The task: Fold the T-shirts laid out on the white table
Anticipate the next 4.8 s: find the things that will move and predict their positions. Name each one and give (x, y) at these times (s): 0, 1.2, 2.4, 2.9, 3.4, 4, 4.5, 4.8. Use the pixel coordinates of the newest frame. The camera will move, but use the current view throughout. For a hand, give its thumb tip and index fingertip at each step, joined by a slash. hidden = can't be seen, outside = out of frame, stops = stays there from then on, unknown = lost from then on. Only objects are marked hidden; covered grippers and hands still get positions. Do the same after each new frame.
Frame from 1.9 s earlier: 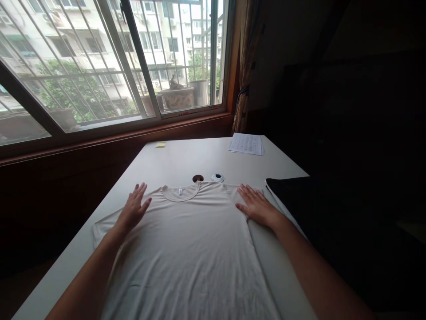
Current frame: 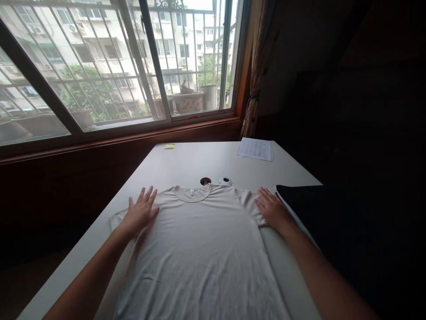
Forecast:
left hand: (158, 206)/(157, 191) (177, 197)/(173, 186) (177, 197)/(173, 186) (176, 196)/(172, 185) (176, 195)/(172, 185) (155, 202)/(155, 192) (144, 207)/(143, 196) (142, 202)/(140, 193)
right hand: (258, 200)/(256, 191) (211, 198)/(212, 185) (208, 195)/(208, 185) (210, 195)/(212, 183) (223, 193)/(224, 182) (242, 192)/(241, 183) (247, 189)/(249, 180) (247, 188)/(249, 180)

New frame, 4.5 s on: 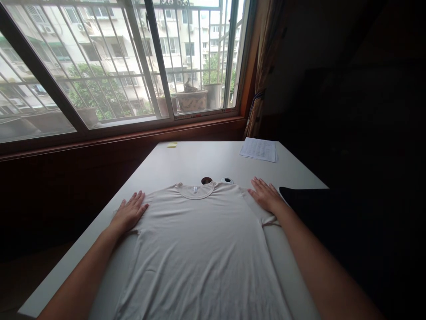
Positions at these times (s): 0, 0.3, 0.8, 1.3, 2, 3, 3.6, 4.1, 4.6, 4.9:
left hand: (145, 205)/(144, 194) (144, 200)/(142, 191) (143, 196)/(141, 187) (165, 196)/(166, 184) (189, 208)/(188, 194) (187, 210)/(192, 200) (189, 213)/(193, 202) (189, 213)/(194, 202) (189, 212)/(194, 201) (210, 220)/(214, 213)
right hand: (250, 190)/(252, 181) (249, 189)/(252, 181) (248, 188)/(251, 179) (247, 188)/(250, 179) (269, 198)/(269, 194) (270, 190)/(267, 180) (234, 191)/(231, 177) (242, 205)/(246, 201) (239, 201)/(246, 201) (236, 192)/(235, 187)

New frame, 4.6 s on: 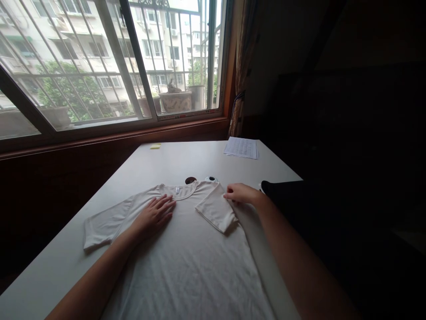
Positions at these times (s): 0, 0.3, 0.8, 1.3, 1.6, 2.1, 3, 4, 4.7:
white T-shirt: (184, 244) (185, 246) (186, 247) (185, 246) (184, 246) (180, 249) (182, 253) (184, 248) (185, 248)
left hand: (171, 214)/(176, 203) (191, 220)/(196, 213) (232, 224)/(231, 223) (229, 227)/(231, 226) (225, 227)/(231, 225) (224, 222)/(224, 224) (226, 205)/(228, 194) (226, 201)/(229, 192) (217, 195)/(221, 196)
right hand: (222, 198)/(229, 198) (219, 190)/(219, 184) (220, 189)/(220, 183) (222, 186)/(222, 183) (224, 185)/(223, 184) (238, 200)/(234, 199) (242, 224)/(238, 222) (234, 236)/(227, 235) (239, 228)/(233, 226)

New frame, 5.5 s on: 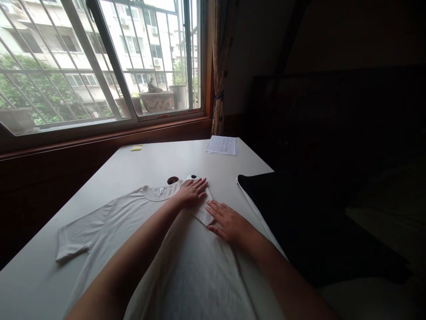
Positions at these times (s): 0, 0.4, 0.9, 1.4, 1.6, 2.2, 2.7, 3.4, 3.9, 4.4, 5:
white T-shirt: (164, 244) (168, 250) (168, 250) (168, 250) (168, 250) (166, 251) (166, 253) (147, 260) (159, 258) (160, 258) (161, 253)
left hand: (206, 194)/(209, 183) (206, 194)/(209, 183) (204, 192)/(207, 181) (152, 204)/(155, 192) (134, 210)/(139, 200) (83, 222)/(76, 213) (84, 221)/(78, 222) (88, 224)/(95, 207) (106, 244)/(107, 233) (103, 245)/(109, 244) (101, 246)/(108, 245)
right hand: (210, 227)/(204, 208) (207, 238)/(205, 213) (200, 244)/(199, 216) (204, 229)/(202, 212) (205, 230)/(203, 211) (212, 223)/(209, 210) (149, 230)/(142, 222) (128, 222)/(137, 206) (143, 211)/(146, 202) (143, 202)/(142, 197) (122, 198)/(126, 198)

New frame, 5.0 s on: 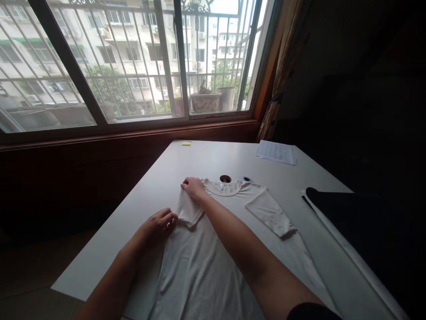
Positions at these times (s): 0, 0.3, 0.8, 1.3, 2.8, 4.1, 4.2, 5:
white T-shirt: (225, 244) (225, 242) (226, 241) (225, 242) (217, 241) (223, 238) (223, 237) (216, 232)
left hand: (173, 221)/(178, 222) (173, 224)/(179, 224) (174, 223)/(179, 224) (174, 219)/(180, 216) (191, 190)/(194, 180) (239, 203)/(245, 191) (237, 199)/(243, 187) (173, 182)/(173, 175)
right hand: (182, 184)/(184, 185) (181, 185)/(185, 183) (182, 182)/(184, 181) (190, 213)/(187, 208) (287, 289)/(272, 257) (314, 302)/(301, 275) (318, 301)/(306, 276) (280, 220)/(272, 215)

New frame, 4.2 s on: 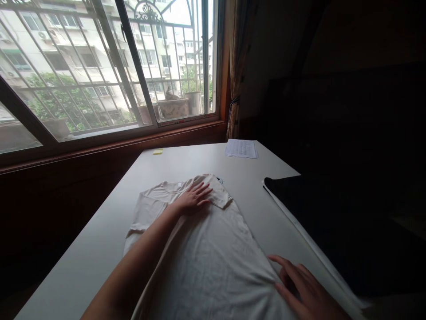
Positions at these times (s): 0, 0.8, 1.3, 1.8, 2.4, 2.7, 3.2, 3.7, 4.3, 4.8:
white T-shirt: (196, 244) (190, 241) (184, 236) (184, 235) (184, 242) (184, 234) (184, 220) stops
left hand: (207, 201)/(212, 189) (144, 197)/(143, 189) (128, 202)/(123, 196) (124, 207)/(117, 201) (120, 239)/(116, 224) (144, 243)/(146, 225) (150, 227)/(151, 213) (154, 276)/(160, 269) (152, 281)/(154, 285) (153, 280)/(156, 281)
right hand: (279, 281)/(269, 260) (244, 214)/(238, 210) (199, 209)/(199, 196) (215, 301)/(200, 265) (248, 256)/(237, 234) (246, 239)/(237, 219) (245, 218)/(238, 205) (281, 253)/(274, 235) (286, 245)/(282, 243) (277, 249)/(286, 257)

